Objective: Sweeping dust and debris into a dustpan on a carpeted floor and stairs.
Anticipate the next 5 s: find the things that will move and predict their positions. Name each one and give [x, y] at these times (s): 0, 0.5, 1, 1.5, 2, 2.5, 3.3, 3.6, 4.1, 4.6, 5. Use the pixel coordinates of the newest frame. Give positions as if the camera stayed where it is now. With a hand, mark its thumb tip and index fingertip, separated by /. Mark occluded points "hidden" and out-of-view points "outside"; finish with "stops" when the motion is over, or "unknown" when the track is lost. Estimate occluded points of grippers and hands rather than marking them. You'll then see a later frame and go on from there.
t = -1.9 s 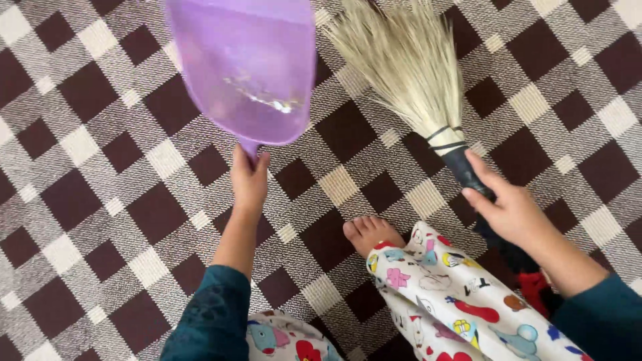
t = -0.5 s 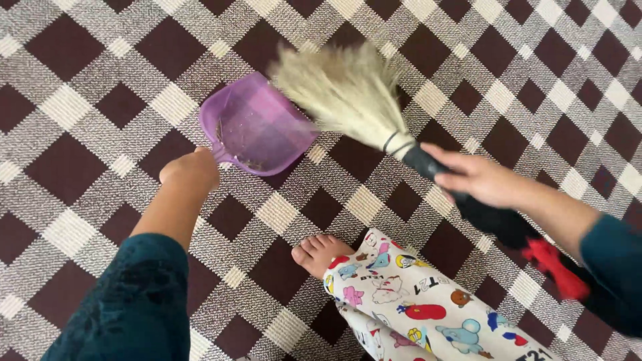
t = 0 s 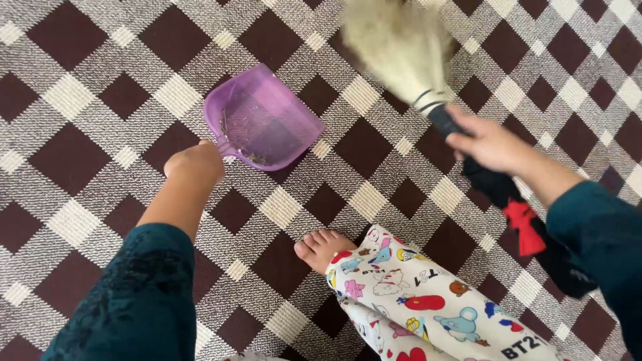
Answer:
purple plastic dustpan: [261, 118] [232, 120] [220, 127] [211, 133] [221, 130] [227, 137] [232, 144] [217, 155] [169, 182] [152, 193] [137, 201]
straw hand broom with black handle: [439, 115] [454, 59] [388, 147] [357, 163] [425, 138] [455, 124] [398, 128] [351, 175] [308, 177] [316, 46] [281, 163]
left hand: [209, 164]/[202, 156] [181, 175]/[173, 162] [167, 179]/[157, 166] [157, 182]/[148, 171] [167, 181]/[160, 172] [173, 190]/[167, 181] [180, 198]/[176, 191] [169, 216]/[165, 207] [130, 250]/[123, 244] [130, 250]/[123, 243] [136, 248]/[128, 244]
right hand: [452, 142]/[448, 109] [306, 243]/[303, 234] [353, 211]/[340, 191] [383, 188]/[366, 147] [307, 240]/[305, 232] [306, 242]/[305, 233] [341, 212]/[335, 192] [380, 205]/[363, 163] [332, 195]/[311, 158] [321, 77]/[314, 39] [318, 181]/[286, 144]

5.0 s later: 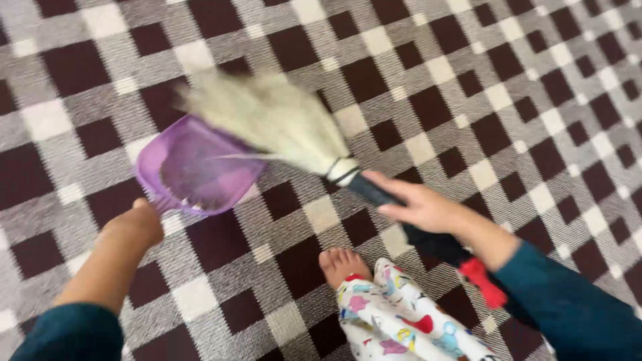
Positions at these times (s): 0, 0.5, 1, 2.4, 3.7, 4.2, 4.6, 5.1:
purple plastic dustpan: [197, 166] [206, 164] [196, 136] [109, 129] hidden hidden hidden hidden
straw hand broom with black handle: [356, 182] [343, 185] [348, 176] [480, 133] hidden hidden hidden hidden
left hand: [178, 207]/[170, 200] [159, 221]/[149, 212] [207, 214]/[191, 219] outside unknown
right hand: [383, 208]/[367, 168] [366, 207]/[353, 174] [364, 207]/[360, 168] [600, 213]/[497, 108] unknown

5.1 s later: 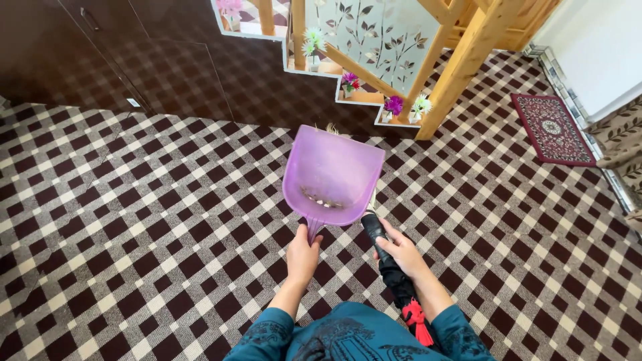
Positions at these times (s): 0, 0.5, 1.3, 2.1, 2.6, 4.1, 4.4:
purple plastic dustpan: [331, 178] [338, 177] [350, 181] [389, 170] [443, 134] [506, 11] [472, 8]
straw hand broom with black handle: [370, 222] [372, 222] [385, 226] [475, 242] [526, 178] [568, 34] [538, 5]
left hand: [319, 235]/[308, 237] [322, 233]/[311, 235] [332, 234]/[322, 234] [374, 214]/[364, 210] [427, 164]/[420, 160] [513, 35]/[505, 38] [489, 25]/[484, 29]
right hand: [377, 239]/[379, 219] [380, 241]/[381, 220] [394, 243]/[394, 225] [482, 255]/[483, 244] [533, 187]/[533, 183] [580, 35]/[572, 37] [549, 3]/[539, 6]

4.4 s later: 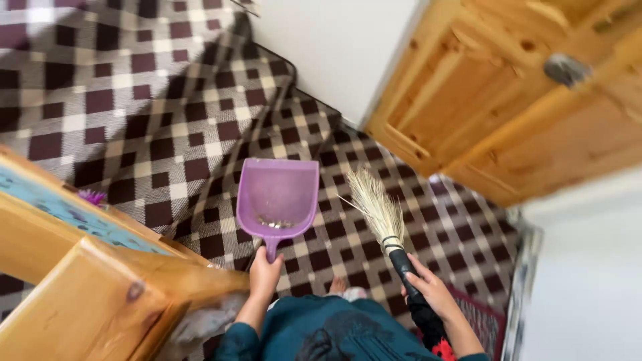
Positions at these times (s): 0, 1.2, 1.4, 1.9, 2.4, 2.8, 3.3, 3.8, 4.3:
purple plastic dustpan: [278, 200] [223, 109] [222, 104] [226, 94] [225, 99] [223, 104] [212, 109] [176, 87] [155, 67]
straw hand broom with black handle: [397, 256] [312, 90] [301, 71] [291, 52] [289, 54] [289, 53] [290, 48] [241, 11] outside
left hand: [281, 251]/[269, 254] [253, 142]/[247, 150] [258, 132]/[254, 142] [266, 118]/[265, 127] [269, 118]/[268, 128] [269, 121]/[268, 131] [257, 122]/[257, 131] [219, 101]/[218, 110] [191, 80]/[188, 91]
right hand: [406, 273]/[406, 254] [325, 94]/[318, 89] [316, 73]/[306, 69] [307, 51]/[293, 50] [304, 50]/[289, 51] [304, 49]/[288, 50] [304, 44]/[291, 45] [275, 19]/[275, 23] outside

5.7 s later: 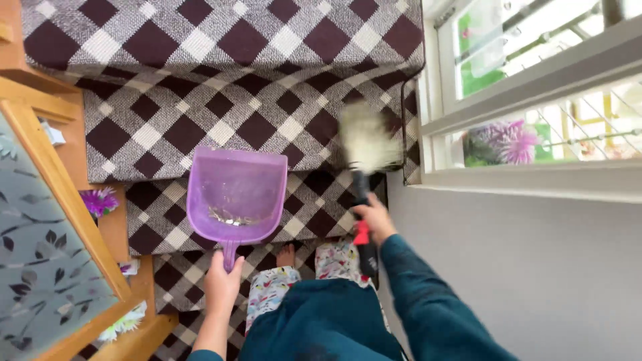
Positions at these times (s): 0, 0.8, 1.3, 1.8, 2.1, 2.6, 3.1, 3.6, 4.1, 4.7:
purple plastic dustpan: [237, 197] [224, 226] [219, 235] [209, 225] [208, 226] [194, 217] [210, 185] [210, 184] [207, 181] [196, 180]
straw hand broom with black handle: [359, 178] [316, 178] [331, 176] [354, 162] [314, 164] [309, 170] [289, 163] [271, 161] [255, 153] [254, 145]
left hand: [243, 257]/[230, 261] [252, 286]/[244, 293] [251, 291]/[242, 300] [243, 282]/[236, 292] [239, 285]/[229, 295] [210, 272]/[200, 278] [207, 229]/[198, 229] [203, 228]/[198, 227] [203, 225]/[197, 224] [193, 223]/[187, 222]
right hand: [356, 209]/[361, 197] [335, 208]/[331, 190] [340, 205]/[339, 187] [353, 186]/[355, 179] [341, 193]/[335, 175] [332, 201]/[330, 180] [300, 200]/[308, 178] [278, 195]/[289, 173] [265, 194]/[273, 168] [266, 178]/[276, 156]

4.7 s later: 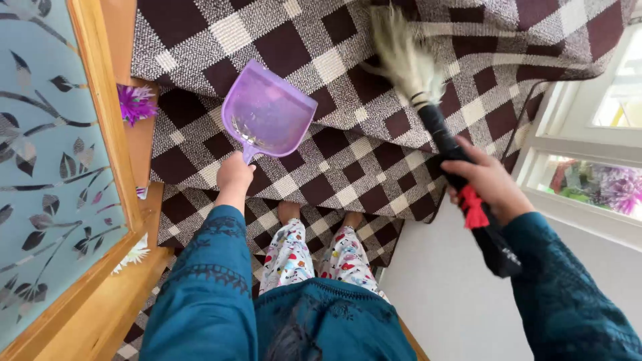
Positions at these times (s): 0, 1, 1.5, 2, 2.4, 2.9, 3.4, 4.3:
purple plastic dustpan: [267, 111] [229, 102] [215, 103] [185, 101] [185, 102] [186, 102] [184, 101] [187, 105]
straw hand broom with black handle: [429, 114] [364, 85] [316, 76] [299, 71] [266, 82] [253, 83] [264, 75] [293, 89]
left hand: [253, 167]/[244, 163] [224, 163]/[213, 161] [210, 163]/[199, 160] [191, 165]/[178, 163] [189, 164]/[177, 162] [192, 164]/[178, 162] stops
right hand: [445, 170]/[449, 138] [406, 161]/[401, 113] [377, 151]/[365, 98] [368, 142]/[350, 89] [331, 129]/[311, 83] [307, 137]/[293, 92] [309, 139]/[297, 89] [342, 163]/[334, 111]

